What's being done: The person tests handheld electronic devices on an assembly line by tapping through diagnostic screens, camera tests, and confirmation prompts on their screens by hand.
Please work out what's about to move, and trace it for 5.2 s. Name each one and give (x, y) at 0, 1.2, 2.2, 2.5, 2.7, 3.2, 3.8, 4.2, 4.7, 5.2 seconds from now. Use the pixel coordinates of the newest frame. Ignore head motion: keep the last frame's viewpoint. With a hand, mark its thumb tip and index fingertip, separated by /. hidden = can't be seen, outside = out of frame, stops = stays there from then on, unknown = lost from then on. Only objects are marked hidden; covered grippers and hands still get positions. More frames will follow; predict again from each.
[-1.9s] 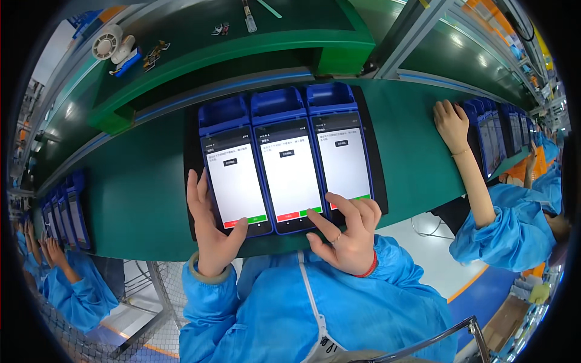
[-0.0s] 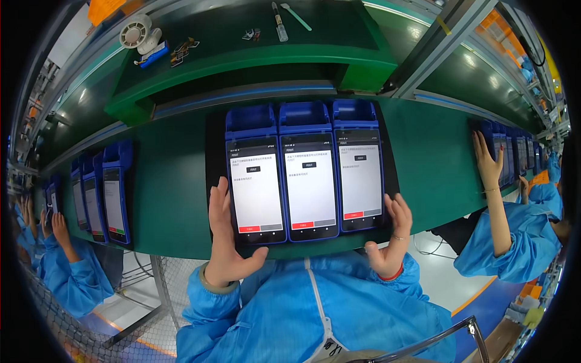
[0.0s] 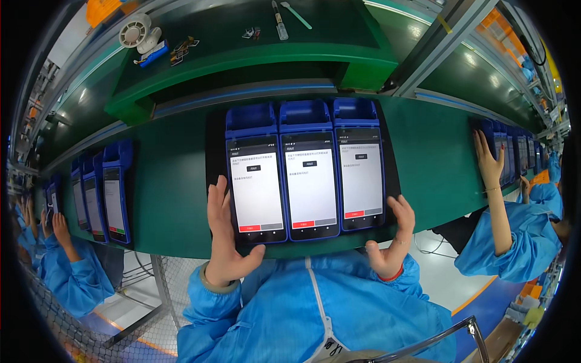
blue handheld terminal: (256, 175) (256, 175) (256, 175) (256, 175) (256, 175) (256, 175) (256, 175) (274, 171) (439, 165) (439, 170)
blue handheld terminal: (310, 171) (310, 171) (310, 171) (310, 171) (310, 171) (310, 171) (310, 171) (328, 172) (460, 165) (462, 170)
blue handheld terminal: (360, 165) (360, 165) (360, 165) (360, 165) (360, 165) (360, 165) (360, 165) (376, 169) (476, 165) (479, 169)
blue handheld terminal: (80, 196) (80, 196) (80, 196) (80, 196) (80, 196) (80, 196) (93, 200) (116, 183) (247, 168) (256, 170)
blue handheld terminal: (93, 197) (93, 197) (93, 197) (93, 197) (93, 197) (93, 197) (120, 198) (151, 185) (317, 173) (323, 176)
blue handheld terminal: (116, 192) (116, 192) (116, 192) (116, 192) (116, 192) (116, 192) (152, 183) (194, 170) (378, 161) (378, 165)
black tray mat: (304, 173) (304, 173) (304, 173) (304, 173) (304, 173) (304, 173) (304, 173) (320, 173) (450, 166) (446, 170)
black tray mat: (100, 196) (100, 196) (100, 196) (100, 196) (100, 196) (100, 196) (130, 194) (160, 180) (308, 168) (316, 171)
left hand: (261, 243)/(215, 183) (239, 231)/(211, 177) (133, 202)/(130, 202) (166, 198)/(163, 200) (176, 197)/(173, 194) (77, 192)/(77, 192) (81, 194)/(88, 199) (103, 184)/(105, 179) (205, 183)/(191, 157) (213, 143)/(218, 123)
right hand: (362, 241)/(392, 204) (397, 217)/(408, 198) (361, 244)/(366, 226) (348, 252)/(352, 228) (314, 264)/(317, 236) (259, 270)/(258, 239) (427, 220)/(429, 199) (422, 239)/(428, 211) (411, 241)/(423, 222) (413, 170)/(412, 147)

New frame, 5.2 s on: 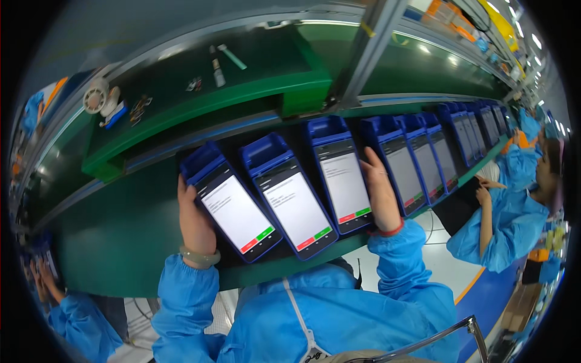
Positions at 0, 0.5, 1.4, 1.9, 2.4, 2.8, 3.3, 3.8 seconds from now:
blue handheld terminal: (290, 197) (280, 201) (276, 200) (276, 200) (276, 200) (276, 200) (276, 200) hidden
blue handheld terminal: (341, 176) (320, 182) stops
black tray mat: (284, 194) (272, 197) (272, 197) (272, 197) (272, 197) (272, 197) (272, 197) hidden
left hand: (189, 186)/(191, 168) (179, 185)/(199, 164) (231, 266)/(190, 215) (230, 262)/(193, 214) (246, 252)/(201, 214) (229, 253)/(195, 207) (164, 207)/(155, 193) unknown
right hand: (372, 172)/(367, 152) (331, 171)/(330, 152) (341, 242)/(342, 226) (338, 244)/(338, 226) (338, 245)/(341, 224) (309, 265)/(341, 204) (291, 240)/(328, 181) (300, 181)/(317, 171)

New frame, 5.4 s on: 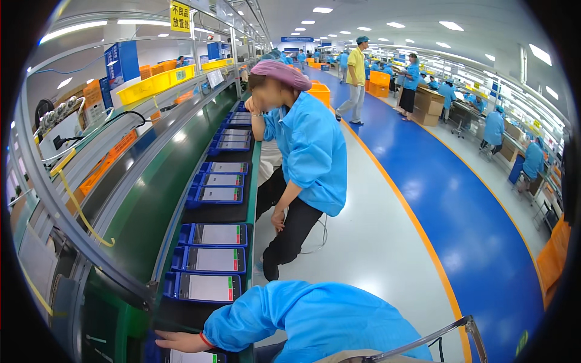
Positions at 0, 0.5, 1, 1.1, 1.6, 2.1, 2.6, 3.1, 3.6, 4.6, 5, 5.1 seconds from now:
blue handheld terminal: (186, 357) (186, 357) (186, 357) (186, 357) (188, 357) outside outside outside outside outside (189, 362) (191, 360)
right hand: (156, 339)/(151, 307) (159, 327)/(166, 329) (167, 314)/(164, 309) (162, 322)/(159, 337) (167, 337)/(157, 319) (182, 348)/(179, 347) (245, 353)/(226, 346) outside/(231, 362) outside outside (165, 347)/(165, 341) (165, 346)/(167, 341)

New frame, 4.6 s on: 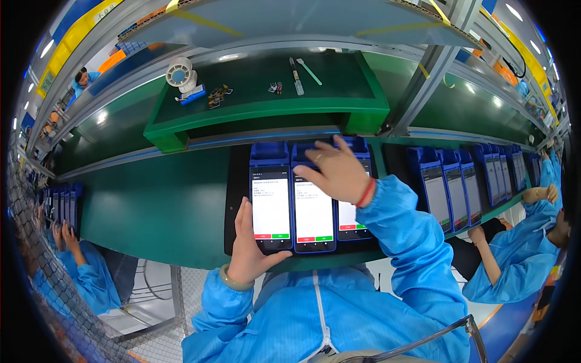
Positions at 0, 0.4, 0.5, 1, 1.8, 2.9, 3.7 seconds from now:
blue handheld terminal: (353, 204) (351, 190) stops
left hand: (286, 253)/(249, 203) (238, 210)/(215, 180) (228, 202)/(209, 179) (232, 203)/(222, 184) (305, 263)/(248, 217) (274, 261)/(243, 211) (257, 262)/(238, 206)
right hand: (300, 169)/(315, 153) (351, 157)/(350, 153) (351, 157)/(349, 155) (381, 178)/(373, 167) (335, 256)/(379, 210) (353, 257)/(351, 250) (334, 267)/(329, 249)

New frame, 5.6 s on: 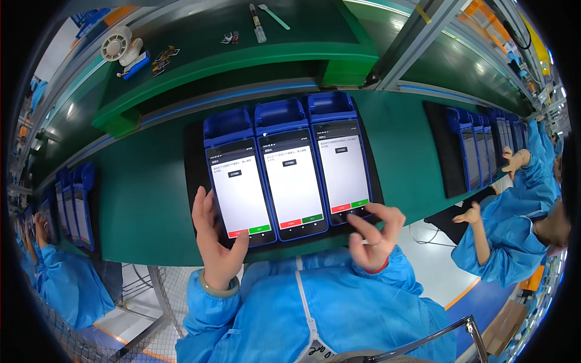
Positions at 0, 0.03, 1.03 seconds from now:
left hand: (244, 232)/(203, 187) (242, 232)/(202, 188) (230, 241)/(202, 188)
right hand: (342, 234)/(343, 216) (352, 230)/(354, 213) (374, 210)/(383, 192)

